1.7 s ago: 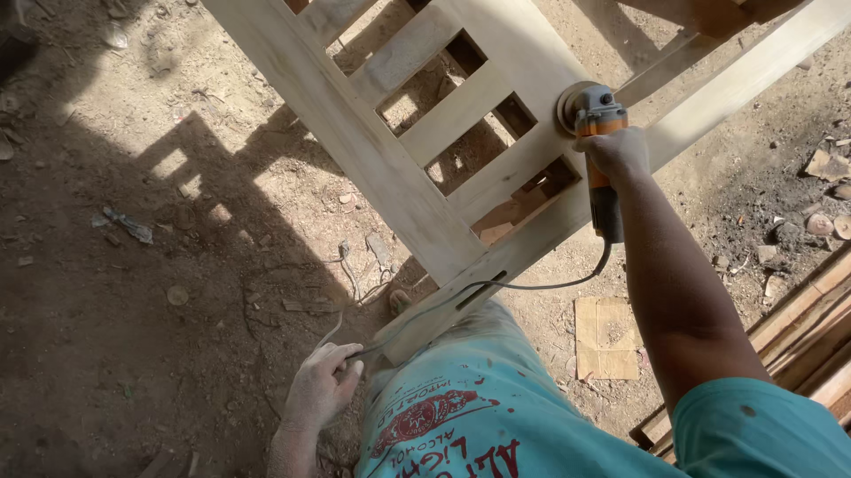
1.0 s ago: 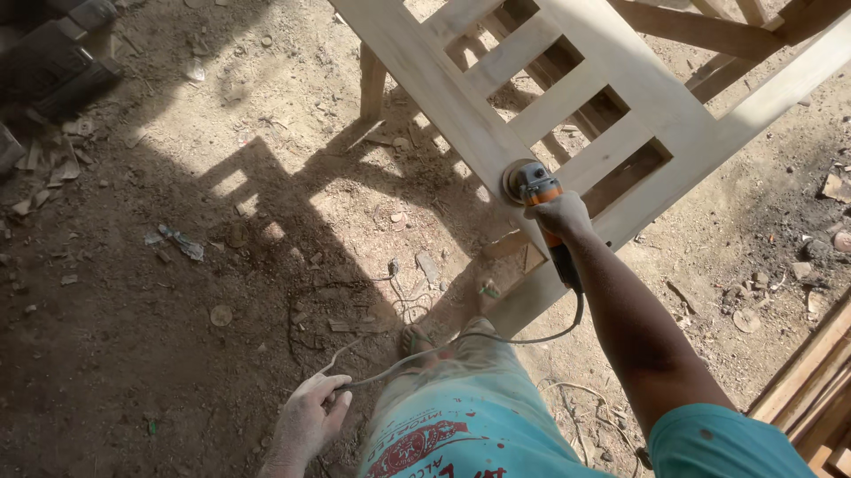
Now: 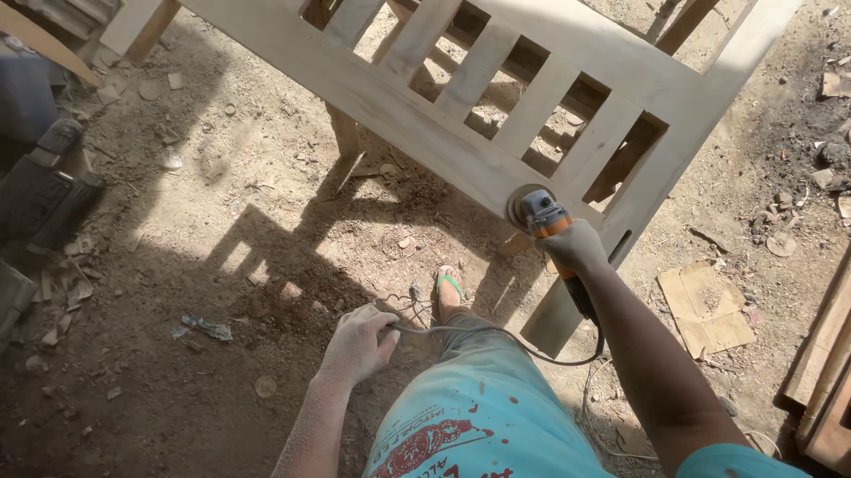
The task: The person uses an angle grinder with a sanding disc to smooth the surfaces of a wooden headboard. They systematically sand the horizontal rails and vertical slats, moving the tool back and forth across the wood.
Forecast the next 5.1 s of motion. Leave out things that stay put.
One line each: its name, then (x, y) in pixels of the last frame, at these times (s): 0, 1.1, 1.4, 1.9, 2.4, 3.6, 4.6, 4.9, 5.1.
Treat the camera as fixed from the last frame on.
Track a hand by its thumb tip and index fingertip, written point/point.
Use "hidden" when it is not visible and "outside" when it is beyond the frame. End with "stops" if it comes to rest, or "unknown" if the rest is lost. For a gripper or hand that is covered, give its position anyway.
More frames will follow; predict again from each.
orange angle grinder with sanding disc: (552, 232) (517, 277) (570, 297) (623, 335) (621, 327) (509, 263) (521, 277) stops
left hand: (394, 333)/(391, 319) (382, 271)/(391, 268) (382, 257)/(388, 256) (386, 249)/(392, 246) (395, 246)/(403, 239) (502, 274)/(484, 267) (518, 292)/(498, 282) stops
right hand: (540, 247)/(555, 241) (497, 281)/(516, 284) (550, 285)/(561, 297) (613, 318)/(618, 330) (609, 303)/(610, 315) (521, 270)/(508, 245) (530, 280)/(518, 256) stops

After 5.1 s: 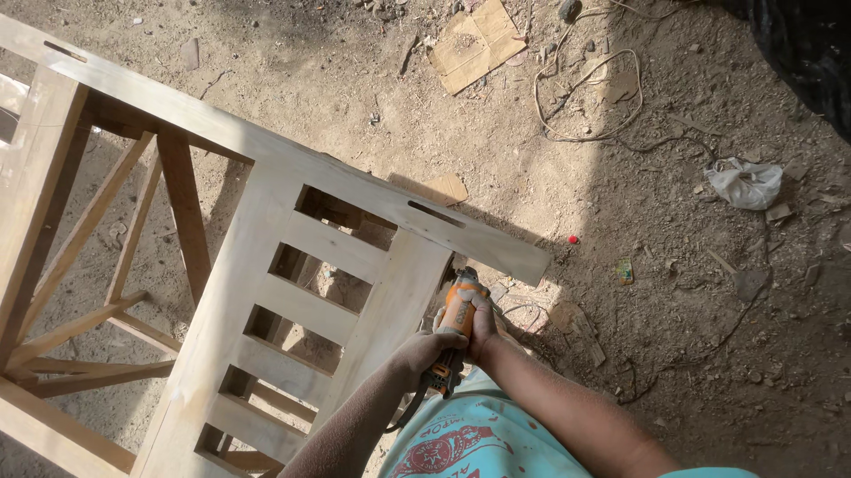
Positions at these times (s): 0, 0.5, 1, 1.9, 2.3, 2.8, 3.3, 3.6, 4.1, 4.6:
orange angle grinder with sanding disc: (457, 311) (448, 330) (412, 389) (387, 414) (435, 345) (456, 345) outside outside outside outside
left hand: (462, 339)/(461, 352) (452, 358)/(452, 365) (414, 414)/(416, 418) (383, 447)/(386, 445) (436, 379)/(435, 383) (458, 378)/(456, 377) outside outside outside outside
right hand: (460, 292)/(446, 302) (454, 307)/(439, 314) (418, 354)/(402, 368) (385, 389)/(370, 413) (439, 319)/(429, 328) (458, 318)/(446, 324) (371, 460)/outside outside outside outside

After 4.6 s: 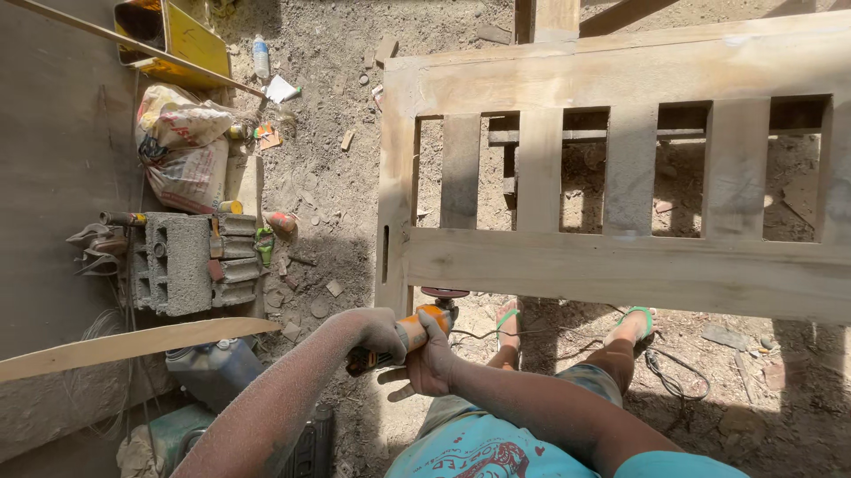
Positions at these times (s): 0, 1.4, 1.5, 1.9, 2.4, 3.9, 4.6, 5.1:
orange angle grinder with sanding disc: (415, 329) (645, 318) (655, 316) (564, 378) (460, 332) (623, 331) (605, 383) (636, 298)
left hand: (395, 363)/(383, 348) (633, 353)/(614, 340) (633, 361)/(613, 337) (545, 428)/(539, 399) (422, 364)/(421, 344) (585, 364)/(587, 331) (395, 407)/(371, 408) (425, 367)/(425, 372)
right hand: (424, 306)/(376, 340) (681, 312)/(640, 295) (680, 314)/(646, 300) (575, 367)/(554, 362) (475, 317)/(445, 306) (637, 324)/(601, 307) (629, 378)/(614, 367) (665, 292)/(648, 279)

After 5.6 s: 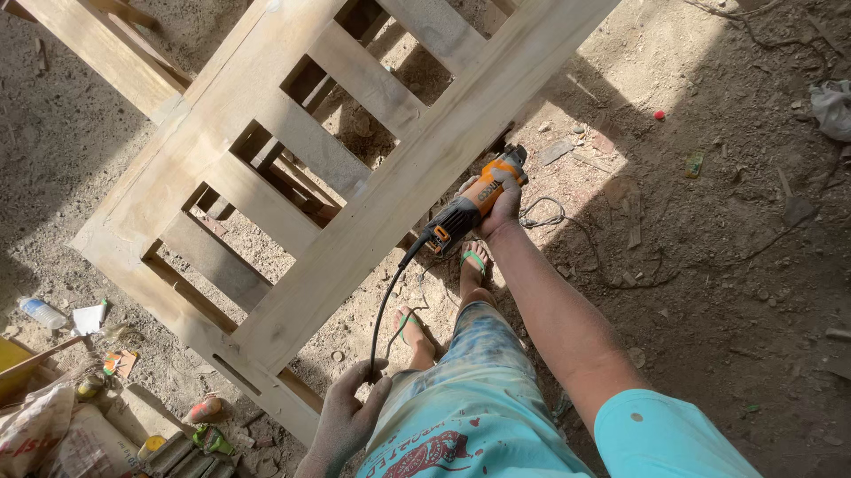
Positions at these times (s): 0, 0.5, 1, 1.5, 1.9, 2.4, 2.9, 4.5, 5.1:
orange angle grinder with sanding disc: (484, 194) (592, 167) (370, 320) (338, 320) (432, 249) (349, 314) (281, 345) (472, 256) (627, 131)
left hand: (387, 380)/(383, 364) (430, 341)/(425, 319) (345, 394)/(339, 361) (343, 390)/(312, 345) (410, 321)/(388, 272) (359, 375)/(324, 334) (301, 403)/(265, 364) (356, 366)/(321, 352) (360, 357)/(327, 344)
right hand: (495, 169)/(484, 170) (595, 145)/(592, 138) (358, 343)/(371, 319) (353, 321)/(363, 315) (456, 240)/(463, 240) (351, 316)/(369, 308) (285, 350)/(296, 340) (469, 275)/(485, 257) (619, 157)/(620, 142)

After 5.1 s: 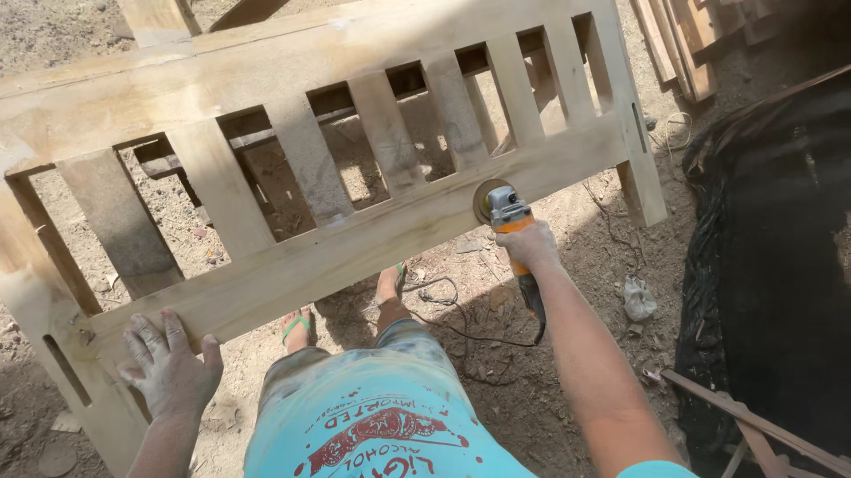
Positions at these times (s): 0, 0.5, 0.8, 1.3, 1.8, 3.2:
orange angle grinder with sanding disc: (515, 230) (582, 216) (445, 261) (538, 228) (479, 223) (536, 206)
left hand: (211, 331)/(164, 305) (235, 322)/(156, 316) (242, 323)/(162, 320) (251, 320)/(174, 312) (243, 315)/(164, 305) (257, 318)/(182, 304)
right hand: (504, 243)/(507, 234) (564, 219)/(567, 219) (437, 272)/(450, 260) (527, 245)/(522, 240) (466, 239)/(474, 235) (524, 218)/(518, 220)

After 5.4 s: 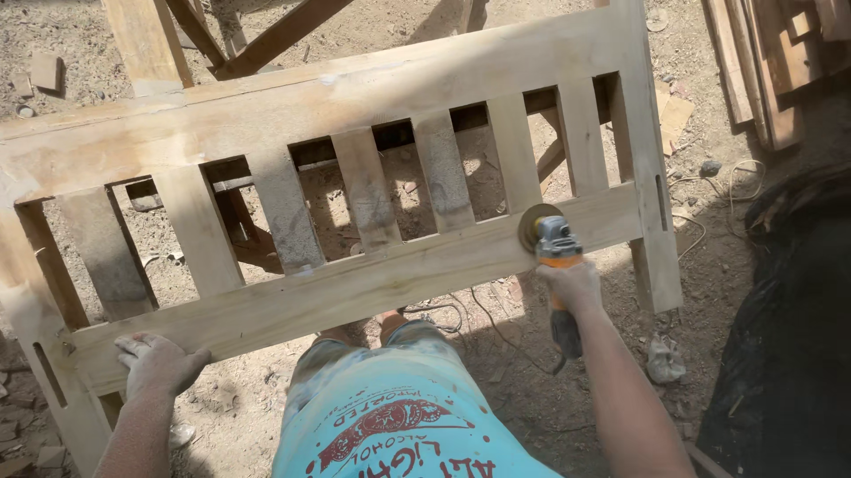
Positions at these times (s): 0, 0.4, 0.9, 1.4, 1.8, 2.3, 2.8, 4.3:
orange angle grinder with sanding disc: (561, 266) (484, 217) (451, 96) (445, 185) (443, 211) (409, 120) (392, 165) (404, 181)
left hand: (208, 354)/(138, 337) (204, 356)/(133, 343) (188, 334)/(111, 318) (192, 326)/(117, 305) (202, 317)/(140, 289) (262, 305)/(183, 286) (252, 290)/(177, 268) (253, 294)/(175, 276)
right hand: (549, 283)/(543, 274) (468, 231)/(485, 216) (436, 112)/(449, 102) (436, 205)/(451, 188) (426, 226)/(443, 201) (399, 140)/(415, 134) (387, 184)/(392, 164) (404, 203)/(409, 181)

